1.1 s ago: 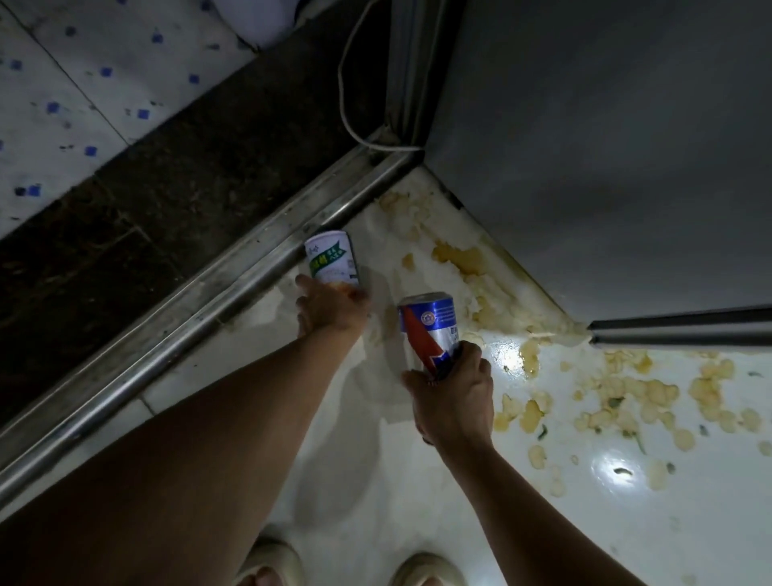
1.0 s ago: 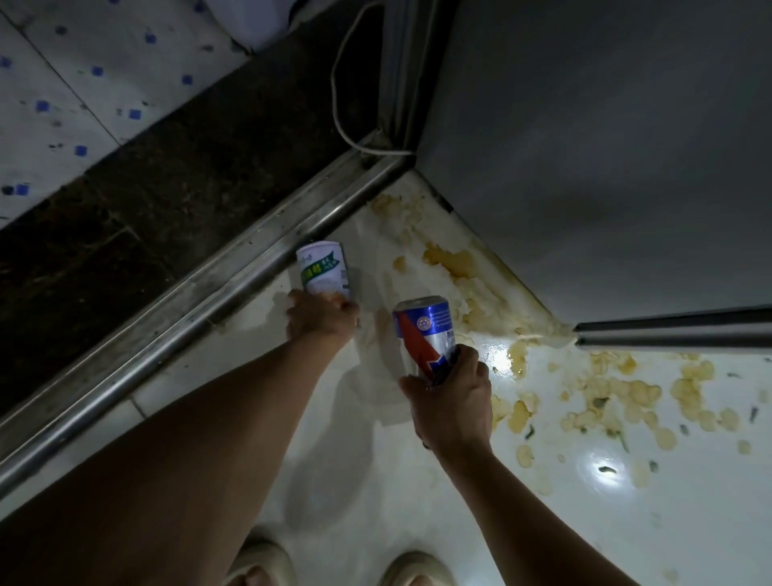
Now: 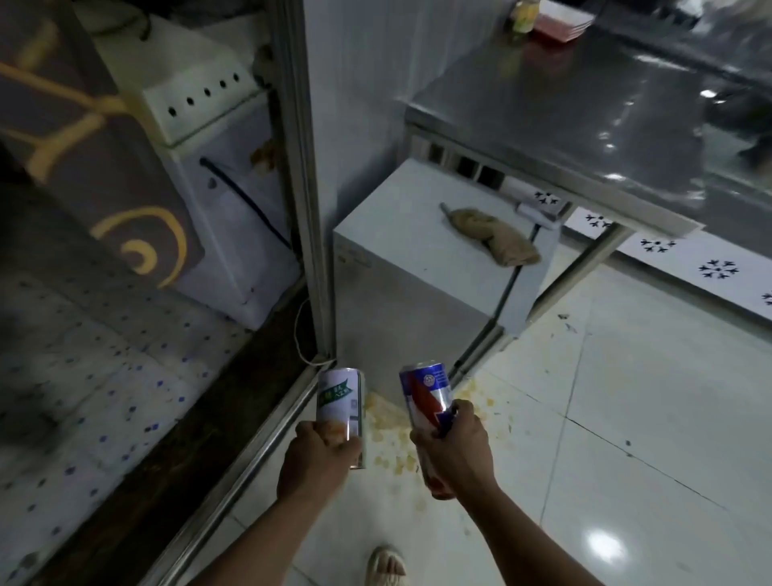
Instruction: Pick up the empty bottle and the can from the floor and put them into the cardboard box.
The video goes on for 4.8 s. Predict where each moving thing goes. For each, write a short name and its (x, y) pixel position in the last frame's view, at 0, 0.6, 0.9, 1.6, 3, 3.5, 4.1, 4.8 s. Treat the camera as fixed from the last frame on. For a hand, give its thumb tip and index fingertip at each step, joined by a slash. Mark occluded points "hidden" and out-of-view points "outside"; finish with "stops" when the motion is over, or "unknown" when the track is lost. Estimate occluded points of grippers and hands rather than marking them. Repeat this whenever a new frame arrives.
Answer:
white can with green label: (341, 418) (653, 458) outside hidden outside outside outside outside
tall blue, red and silver can: (433, 429) outside outside hidden hidden hidden hidden outside
left hand: (356, 438)/(319, 435) (682, 514)/(602, 460) outside unknown
right hand: (413, 430)/(445, 404) outside outside unknown

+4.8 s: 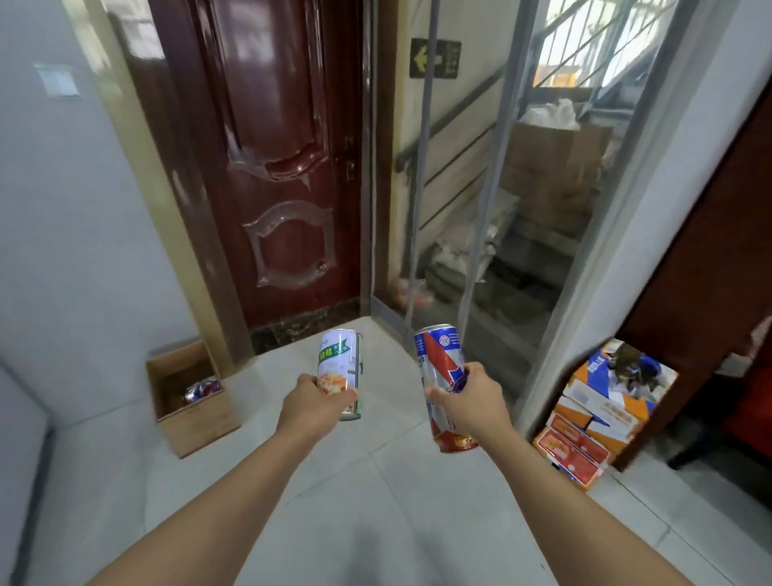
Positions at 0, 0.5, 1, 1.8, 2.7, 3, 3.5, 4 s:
white can with green label: (339, 375) (319, 295) (281, 253) (202, 261) (170, 325) (182, 356) (196, 402) (196, 407)
tall blue, red and silver can: (446, 388) (391, 280) (329, 241) (229, 236) (171, 304) (178, 337) (195, 377) (196, 384)
left hand: (351, 388)/(324, 384) (333, 296)/(309, 305) (292, 252)/(273, 262) (214, 257)/(204, 270) (176, 316)/(176, 332) (187, 346)/(189, 361) (202, 393)/(200, 411) (204, 399)/(202, 413)
right hand: (425, 386)/(456, 369) (377, 280)/(394, 270) (319, 240)/(330, 233) (226, 238)/(224, 235) (170, 306)/(167, 307) (178, 339)/(172, 339) (193, 381)/(187, 378) (195, 388)/(187, 385)

